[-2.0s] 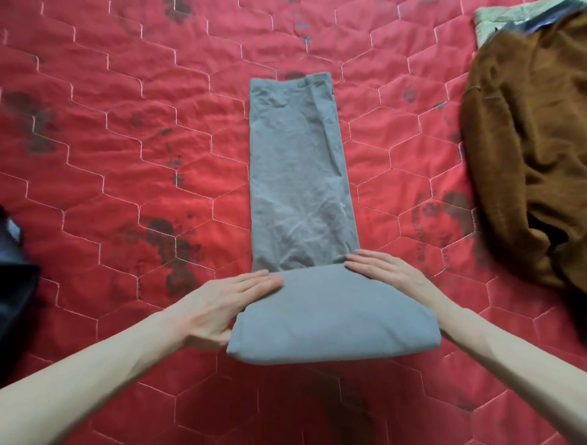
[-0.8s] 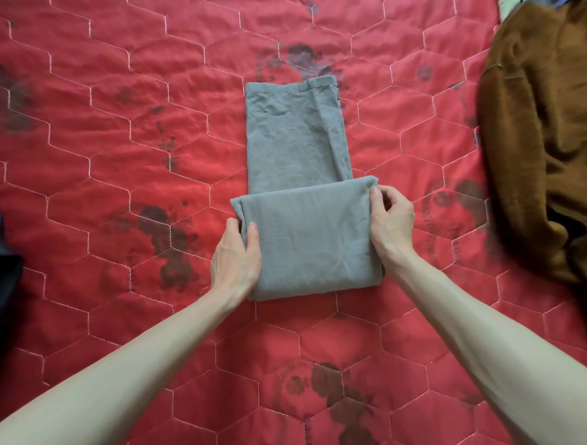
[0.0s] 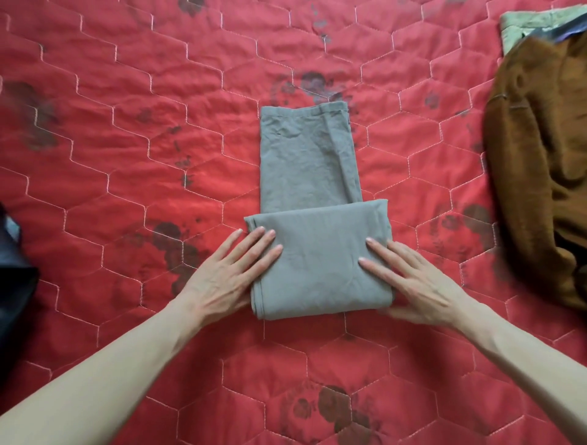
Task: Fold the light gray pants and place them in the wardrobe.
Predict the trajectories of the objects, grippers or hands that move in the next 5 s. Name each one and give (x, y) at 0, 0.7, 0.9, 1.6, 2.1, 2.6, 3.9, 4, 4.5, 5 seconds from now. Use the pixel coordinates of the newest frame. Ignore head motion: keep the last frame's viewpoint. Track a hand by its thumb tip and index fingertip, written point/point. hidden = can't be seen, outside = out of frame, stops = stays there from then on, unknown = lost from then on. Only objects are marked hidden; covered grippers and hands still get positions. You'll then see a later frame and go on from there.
light gray pants: (316, 239) (313, 243) (310, 218) (298, 201) (301, 216) (301, 266) hidden hidden hidden hidden
left hand: (255, 281)/(273, 243) (240, 254)/(247, 269) (238, 211)/(252, 227) (271, 197)/(241, 200) (269, 201)/(267, 211) (197, 252)/(181, 229) unknown
right hand: (379, 300)/(363, 257) (371, 259)/(392, 230) (357, 197)/(383, 180) (334, 177)/(360, 165) (343, 171)/(344, 188) (421, 201)/(401, 211) unknown

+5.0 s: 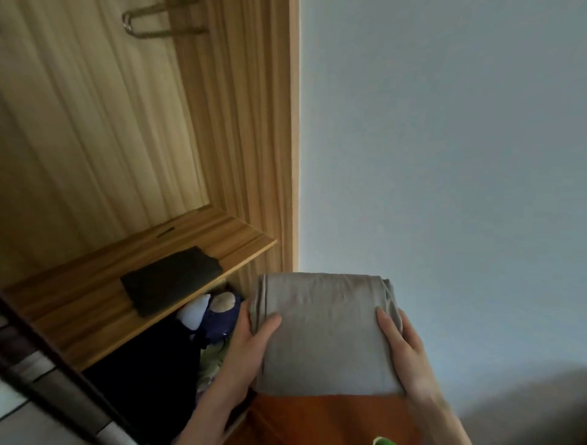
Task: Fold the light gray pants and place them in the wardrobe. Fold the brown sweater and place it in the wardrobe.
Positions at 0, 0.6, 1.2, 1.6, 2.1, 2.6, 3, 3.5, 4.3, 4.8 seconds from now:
light gray pants: (326, 334) (214, 294) (168, 271) (161, 258) (166, 270) stops
left hand: (279, 309)/(264, 290) (168, 294)/(150, 290) (131, 276)/(118, 271) (128, 263)/(116, 262) (135, 274)/(122, 271) (134, 278)/(112, 279) (147, 274)/(133, 270) (150, 272)/(140, 269) (156, 263)/(156, 249) (238, 289)/(242, 264)
right hand: (377, 314)/(369, 311) (246, 266)/(252, 255) (196, 248)/(199, 245) (186, 235)/(190, 231) (192, 251)/(196, 246) (193, 248)/(195, 243) (181, 260)/(185, 250) (179, 255)/(184, 249) (200, 263)/(221, 244) (274, 306)/(309, 288)

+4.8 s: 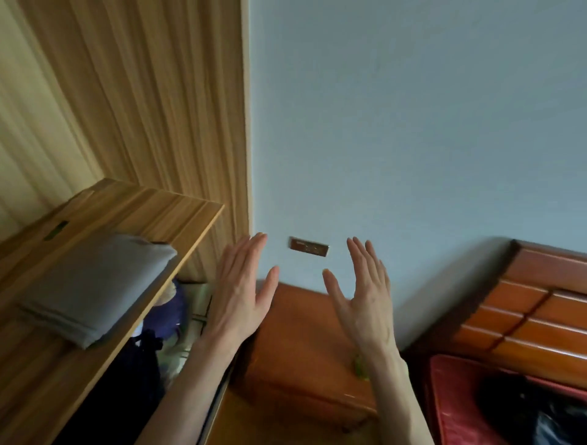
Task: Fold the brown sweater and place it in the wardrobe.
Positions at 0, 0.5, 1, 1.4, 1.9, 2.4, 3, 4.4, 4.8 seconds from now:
left hand: (274, 266)/(263, 236) (535, 391)/(521, 340) outside unknown
right hand: (329, 269)/(351, 240) outside unknown

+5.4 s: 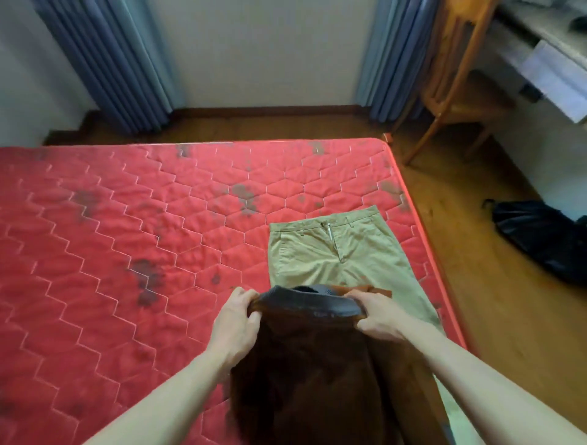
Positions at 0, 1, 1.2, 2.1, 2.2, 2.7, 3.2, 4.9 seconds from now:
brown sweater: (326, 372) outside outside hidden hidden hidden hidden hidden
right hand: (356, 321)/(340, 302) outside unknown

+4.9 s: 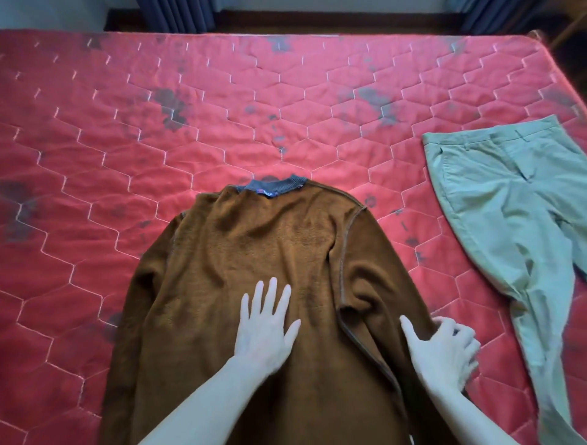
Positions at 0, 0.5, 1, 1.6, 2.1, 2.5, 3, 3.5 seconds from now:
brown sweater: hidden hidden (283, 304) (303, 293) (331, 278) (333, 278) (306, 283) (290, 332)

